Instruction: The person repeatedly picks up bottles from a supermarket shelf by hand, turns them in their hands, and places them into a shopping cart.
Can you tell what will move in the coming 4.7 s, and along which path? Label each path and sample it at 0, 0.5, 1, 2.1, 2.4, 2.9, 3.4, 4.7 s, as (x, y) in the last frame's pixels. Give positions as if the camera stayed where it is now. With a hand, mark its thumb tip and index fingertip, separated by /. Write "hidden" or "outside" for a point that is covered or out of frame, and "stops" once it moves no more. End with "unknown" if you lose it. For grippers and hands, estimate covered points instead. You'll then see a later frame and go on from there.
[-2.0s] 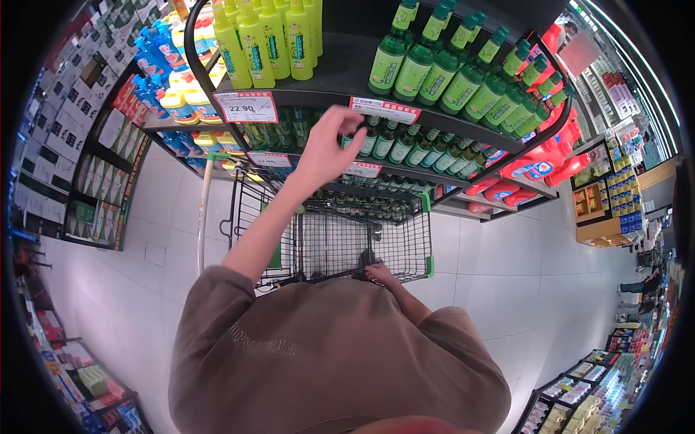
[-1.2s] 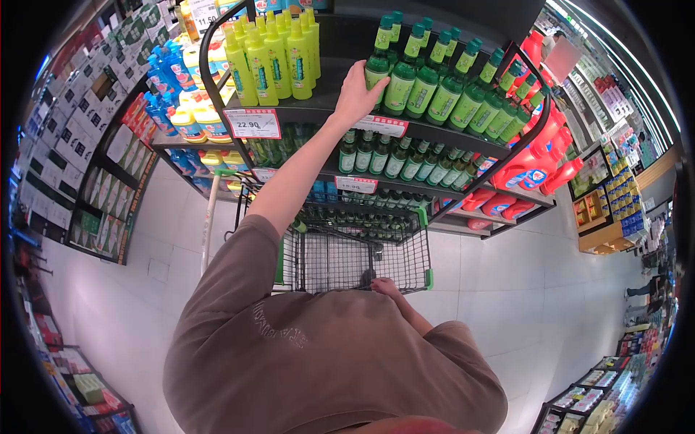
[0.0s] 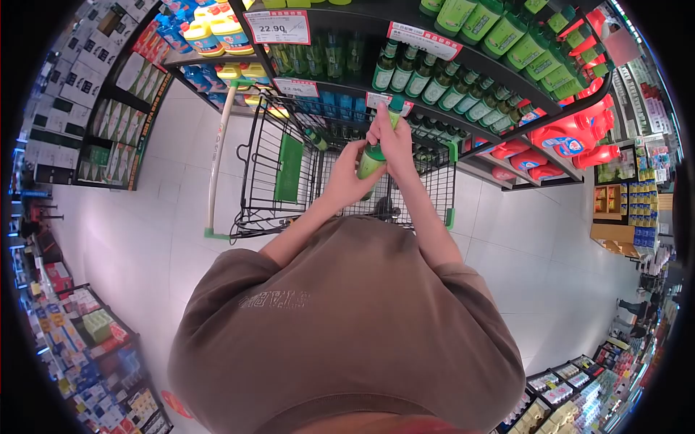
green glass bottle with light green label: (376, 154) (392, 178) (389, 183) (384, 188) (373, 189) (360, 197) (348, 199) (323, 168)
left hand: (381, 168)/(370, 144) (369, 162)/(408, 200) (377, 173)/(395, 213) (377, 194)/(368, 178) (367, 185)/(358, 178) (362, 191)/(349, 189) (349, 190)/(338, 188) (323, 165)/(313, 171)
right hand: (382, 105)/(379, 123) (445, 98)/(434, 132) (431, 107)/(425, 137) (390, 154)/(397, 170) (364, 178)/(369, 183) (349, 199)/(349, 186) (339, 199)/(336, 187) (371, 228)/(373, 226)

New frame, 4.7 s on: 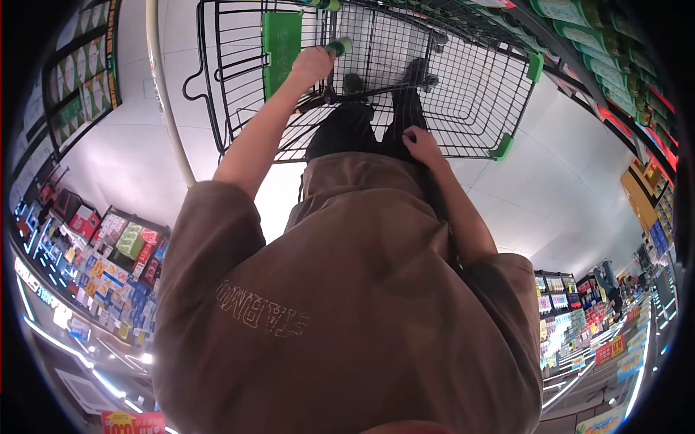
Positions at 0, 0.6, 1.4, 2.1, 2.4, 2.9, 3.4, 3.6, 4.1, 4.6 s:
green glass bottle with light green label: (335, 50) (328, 24) (326, 16) (321, 21) stops
left hand: (335, 52)/(319, 59) (329, 21)/(316, 26) (330, 11)/(309, 17) (313, 30)/(296, 37) (307, 46)/(294, 45) (340, 117)/(336, 113) (455, 120)/(457, 109) (663, 212)/(677, 208) unknown
right hand: (402, 140)/(405, 134) (405, 134)/(407, 131) (405, 133)/(407, 129) (410, 138)/(413, 135) (416, 145)/(418, 141) (421, 142)/(424, 139) (440, 138)/(441, 133) (449, 139)/(445, 135) (453, 133)/(449, 132) (457, 130)/(453, 126)

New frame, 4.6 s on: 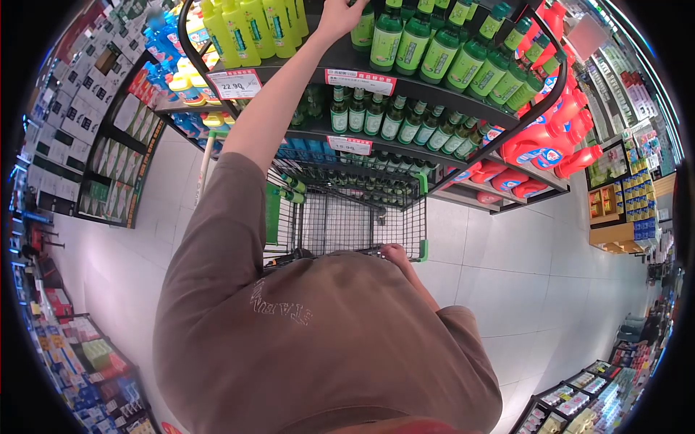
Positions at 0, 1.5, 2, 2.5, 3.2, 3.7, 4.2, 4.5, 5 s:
green glass bottle with light green label: (363, 26) (309, 187) (344, 192) (336, 232) (300, 219) (291, 215) (293, 208) stops
left hand: outside (287, 134)/(310, 139) (317, 146)/(329, 151) (302, 221)/(289, 226) (294, 218)/(287, 224) (292, 211)/(286, 215) (293, 204)/(288, 209) (292, 200)/(286, 204) (287, 205)/(278, 207)
right hand: (382, 248)/(379, 247) (314, 231)/(315, 204) (349, 209)/(329, 214) (351, 249)/(345, 238) (362, 261)/(365, 249) (372, 273)/(377, 265) stops

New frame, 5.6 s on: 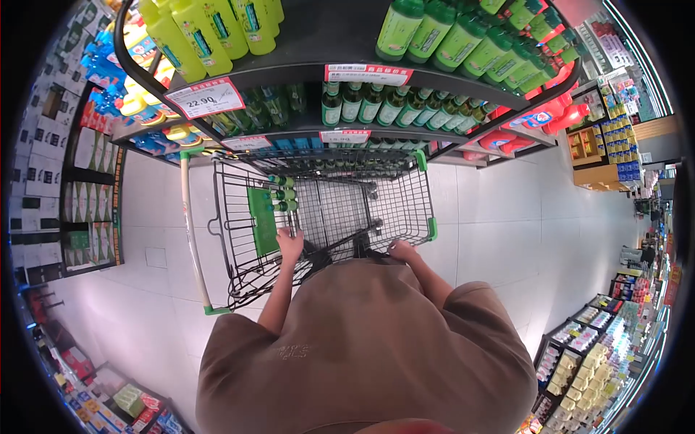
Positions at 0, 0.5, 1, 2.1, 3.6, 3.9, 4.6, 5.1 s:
green glass bottle with light green label: (400, 29) (400, 29) (399, 24) (300, 193) (316, 216) (346, 201) (359, 247) (307, 237)
left hand: (299, 232)/(286, 228) (367, 126)/(359, 111) (416, 33)/(389, 3) (264, 191)/(320, 181) (291, 216)/(351, 214) (331, 210)/(362, 193) (340, 272)/(341, 257) (303, 247)/(297, 248)
right hand: (387, 249)/(389, 247) (387, 245)/(388, 243) (388, 243)/(388, 240) (351, 240)/(335, 235) (328, 284)/(338, 253) (374, 223)/(351, 226) (375, 234)/(371, 234) (371, 253)/(374, 246)

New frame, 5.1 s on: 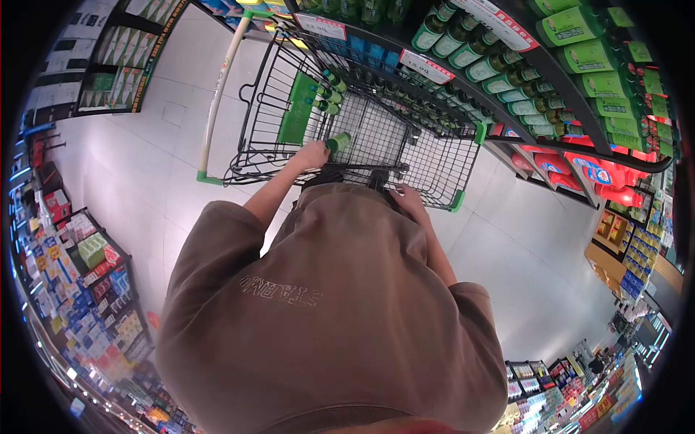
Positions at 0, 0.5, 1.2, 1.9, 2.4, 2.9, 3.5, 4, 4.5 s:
green glass bottle with light green label: (336, 144) (321, 124) (323, 118) stops
left hand: (328, 151)/(321, 150) (319, 130)/(316, 128) (323, 118)/(319, 118) (311, 122)/(309, 110) (308, 122)/(308, 110) (328, 120)/(325, 114) unknown
right hand: (391, 190)/(397, 186) (392, 200)/(396, 194) (388, 200)/(393, 196) (388, 199)/(392, 195) (388, 199)/(391, 195) (402, 193)/(403, 189) (414, 197)/(414, 193) (423, 198)/(421, 194) (422, 193)/(422, 192)

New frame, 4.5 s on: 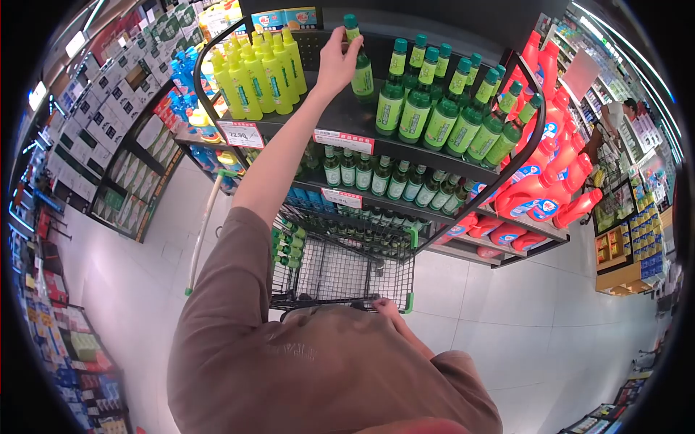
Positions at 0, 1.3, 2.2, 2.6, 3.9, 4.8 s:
green glass bottle with light green label: (361, 69) (280, 237) (255, 244) (261, 243) (266, 238) (276, 269)
left hand: (360, 41)/(354, 35) (228, 205)/(243, 197) (211, 205)/(228, 204) (217, 200)/(239, 202) (222, 195)/(238, 200) (258, 268)/(255, 271)
right hand: (372, 304)/(373, 304) (267, 269)/(270, 262) (243, 276)/(246, 251) (244, 277)/(251, 253) (252, 268)/(254, 254) (325, 284)/(332, 286)

